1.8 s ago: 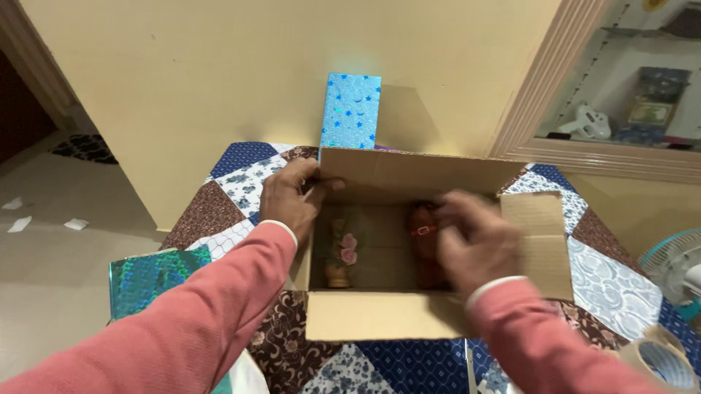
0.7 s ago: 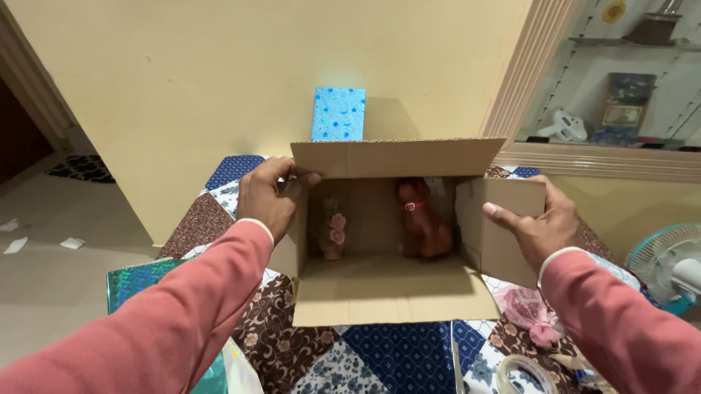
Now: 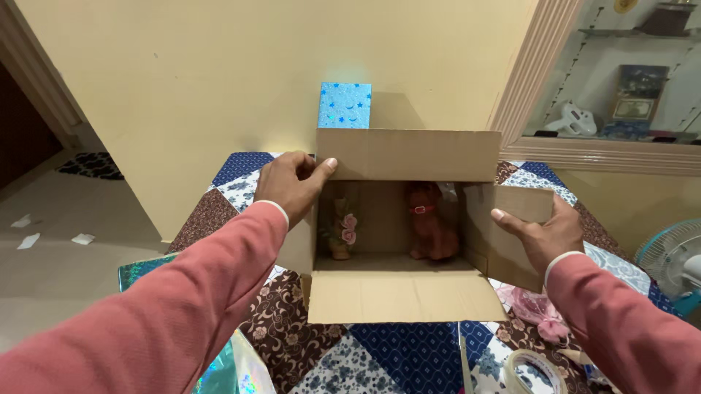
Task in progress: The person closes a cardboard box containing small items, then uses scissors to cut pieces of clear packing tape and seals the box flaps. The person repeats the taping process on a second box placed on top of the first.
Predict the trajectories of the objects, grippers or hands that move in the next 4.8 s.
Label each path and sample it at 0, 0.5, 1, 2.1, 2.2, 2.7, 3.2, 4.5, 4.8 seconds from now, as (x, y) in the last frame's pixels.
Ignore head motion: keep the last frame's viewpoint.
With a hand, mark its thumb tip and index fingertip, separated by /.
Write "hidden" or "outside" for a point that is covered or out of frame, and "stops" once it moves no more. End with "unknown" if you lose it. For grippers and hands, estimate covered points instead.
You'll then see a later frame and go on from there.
brown cardboard box: (400, 227) (399, 224) (400, 208) (399, 228) (400, 227) (399, 230) (399, 227) (398, 210) (400, 208)
left hand: (333, 164)/(310, 178) (343, 186)/(328, 158) (324, 181)/(328, 137) (315, 191)/(318, 166) (318, 186)/(321, 160) (317, 191)/(321, 162) (318, 187)/(322, 160) (327, 182)/(326, 129) (321, 180)/(308, 144)
right hand: (496, 214)/(516, 202) (499, 210)/(513, 203) (503, 191)/(513, 181) (503, 192)/(511, 179) (489, 210)/(499, 195) (435, 285)/(449, 268) (438, 232)/(467, 227) (476, 216)/(479, 191) (474, 225)/(488, 179)

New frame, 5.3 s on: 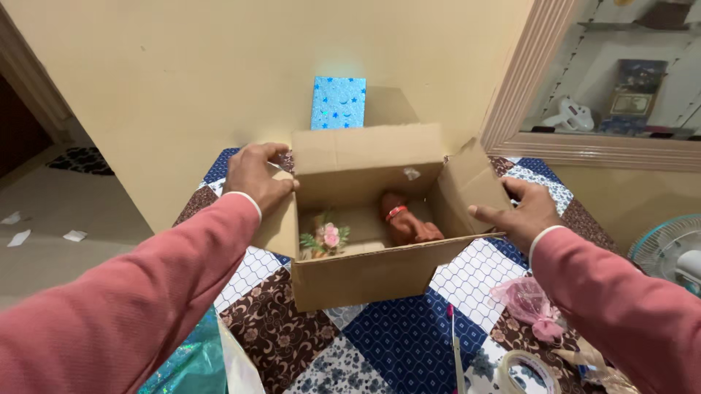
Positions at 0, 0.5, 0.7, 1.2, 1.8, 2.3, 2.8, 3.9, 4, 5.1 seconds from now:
brown cardboard box: (378, 228) (369, 230) (371, 231) (371, 229) (378, 241) (378, 238) (386, 238) (396, 253) (397, 256) (388, 258)
left hand: (297, 180)/(286, 146) (326, 186)/(312, 183) (322, 202)/(319, 193) (323, 214)/(306, 155) (318, 206)/(325, 184) (276, 171)/(274, 190) (292, 200)/(313, 248) (313, 155)/(317, 176) (317, 159)/(320, 180) (331, 218)/(323, 221)
right hand: (475, 210)/(482, 189) (440, 225)/(446, 183) (443, 211)/(434, 193) (441, 227)/(441, 207) (492, 189)/(464, 197) (513, 218)/(453, 235) (472, 214)/(441, 237) (498, 233)/(496, 214) (491, 227)/(491, 213) (471, 220)/(466, 205)

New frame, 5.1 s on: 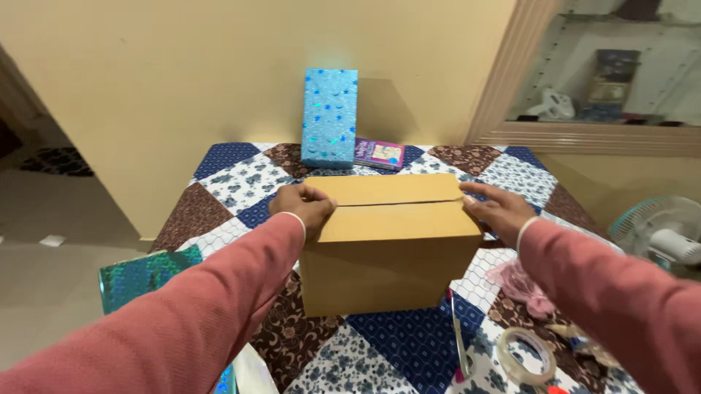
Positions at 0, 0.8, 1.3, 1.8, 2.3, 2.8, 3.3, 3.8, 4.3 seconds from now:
clear tape roll: (526, 356) (526, 356) (503, 340) (530, 299) (426, 139) (385, 180) (400, 176) (395, 157) (390, 159)
small red tape tab: hidden hidden hidden hidden (433, 137) (387, 185) (399, 185) (399, 154) (390, 146)
left hand: (334, 204)/(326, 207) (330, 180)/(321, 180) (328, 165)/(314, 165) (334, 165)/(327, 168) (369, 195)/(352, 150) (368, 212)/(360, 197) (368, 190)/(361, 176) (398, 171)/(378, 120) (381, 156)/(391, 146)
right hand: (466, 201)/(461, 188) (598, 263)/(584, 241) (529, 361)/(516, 347) (534, 318)/(534, 311) (443, 175)/(456, 139) (401, 209)/(404, 185) (391, 201)/(399, 192) (397, 175)/(395, 163) (391, 185)/(389, 161)

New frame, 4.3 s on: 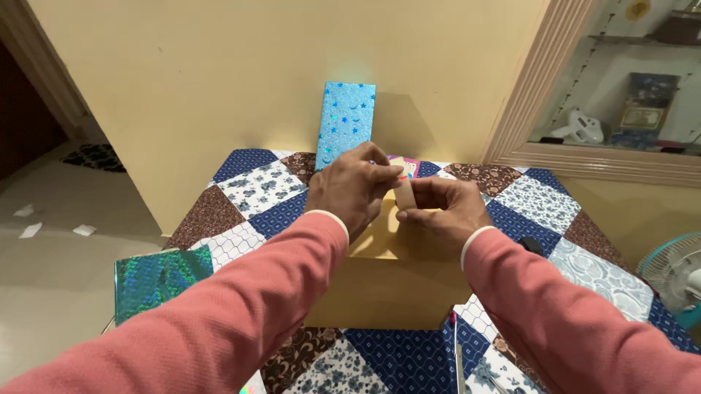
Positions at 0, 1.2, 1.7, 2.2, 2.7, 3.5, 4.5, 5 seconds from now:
clear tape roll: (403, 186) (436, 194) (435, 196) (434, 191) (430, 185) (418, 182) (394, 194) (398, 191)
orange-handled scissors: outside outside outside outside (525, 355) (510, 170) (499, 187) (506, 187)
small red tape tab: (402, 175) (391, 172) (402, 174) (401, 166) (394, 166) (398, 135) (396, 140) (401, 145)
left hand: (392, 185)/(403, 175) (387, 172)/(391, 171) (401, 172)/(401, 178) (398, 165)/(401, 172) (395, 163)/(396, 171) (395, 131)/(398, 139) (396, 127)/(394, 137) (402, 138)/(398, 145)
right hand: (402, 214)/(402, 188) (459, 215)/(451, 201) (563, 257)/(564, 236) (528, 368)/(524, 362) (530, 363)/(531, 367) (483, 156)/(477, 140) (494, 173)/(449, 155) (461, 202)/(454, 180)

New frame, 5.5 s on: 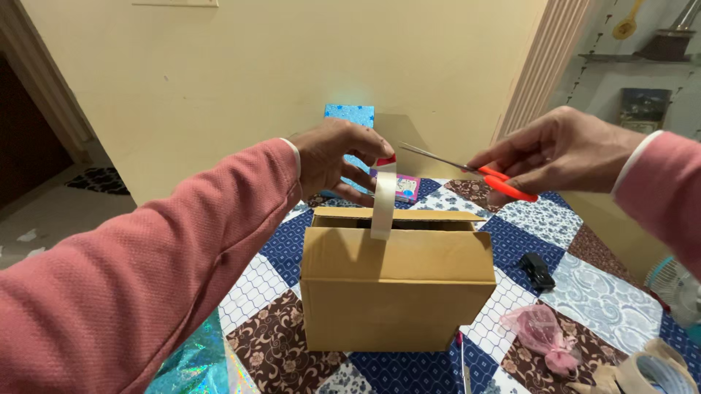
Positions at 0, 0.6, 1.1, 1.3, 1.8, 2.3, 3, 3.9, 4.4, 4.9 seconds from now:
clear tape roll: (383, 204) (386, 210) (387, 214) (388, 218) (390, 206) (390, 206) (379, 182) (412, 162) (406, 164) (396, 162)
orange-handled scissors: (480, 175) (465, 177) (464, 169) (464, 168) (454, 168) (459, 148) (422, 132) (447, 112) (440, 114) (427, 111)
small red tape tab: (386, 161) (394, 166) (397, 161) (399, 162) (389, 134) (385, 129) (380, 122) (344, 130) (342, 141) (309, 137)
left hand: (388, 152)/(387, 157) (399, 158)/(398, 163) (398, 152)/(399, 156) (403, 154)/(405, 159) (388, 129)/(388, 134) (358, 147)/(363, 150) (376, 115)/(376, 119) (338, 129)/(349, 129) (336, 129)/(337, 128) (313, 132)/(316, 138)
right hand: (497, 190)/(475, 165) (475, 188)/(449, 169) (476, 177)/(452, 164) (471, 175)/(454, 163) (467, 186)/(450, 159) (470, 164)/(462, 141) (407, 151)/(424, 136) (429, 140)/(450, 113) (428, 138)/(444, 116) (418, 136)/(434, 113)

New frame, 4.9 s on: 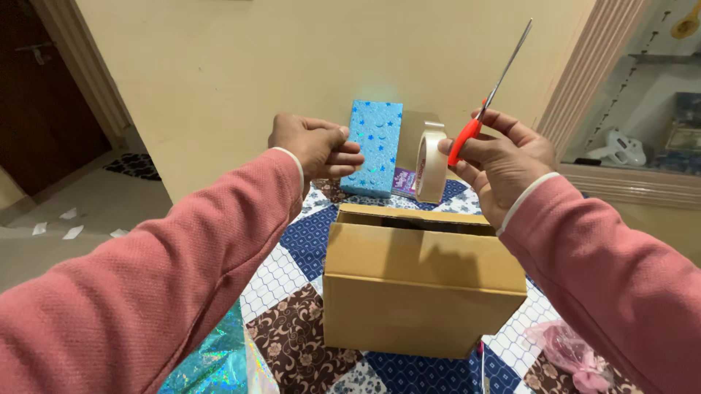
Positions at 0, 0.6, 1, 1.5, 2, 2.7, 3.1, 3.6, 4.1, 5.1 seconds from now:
clear tape roll: (430, 165) (426, 165) (422, 166) (410, 162) (426, 173) (430, 183) (425, 193) (427, 204) (414, 195) (411, 220)
orange-handled scissors: (481, 113) (477, 109) (471, 110) (456, 104) (466, 115) (468, 129) (462, 143) (468, 171) (491, 179) (488, 204)
small red tape tab: (340, 133) (304, 128) (284, 124) hidden hidden hidden hidden hidden hidden hidden
left hand: (344, 128)/(347, 134) (336, 131)/(334, 146) (278, 132)/(278, 130) (382, 115)/(383, 132) (414, 128)/(407, 129) (422, 139)/(421, 137) (406, 136)/(408, 136) (407, 128)/(413, 135) (431, 137)/(432, 147) (440, 155)/(442, 166)
right hand: (457, 138)/(476, 114) (454, 135)/(471, 111) (452, 137)/(468, 115) (434, 142)/(452, 110) (442, 160)/(458, 117) (442, 177)/(456, 132) (444, 192)/(450, 145) (448, 218)/(451, 170) (492, 214)/(485, 177) (504, 231)/(489, 198)

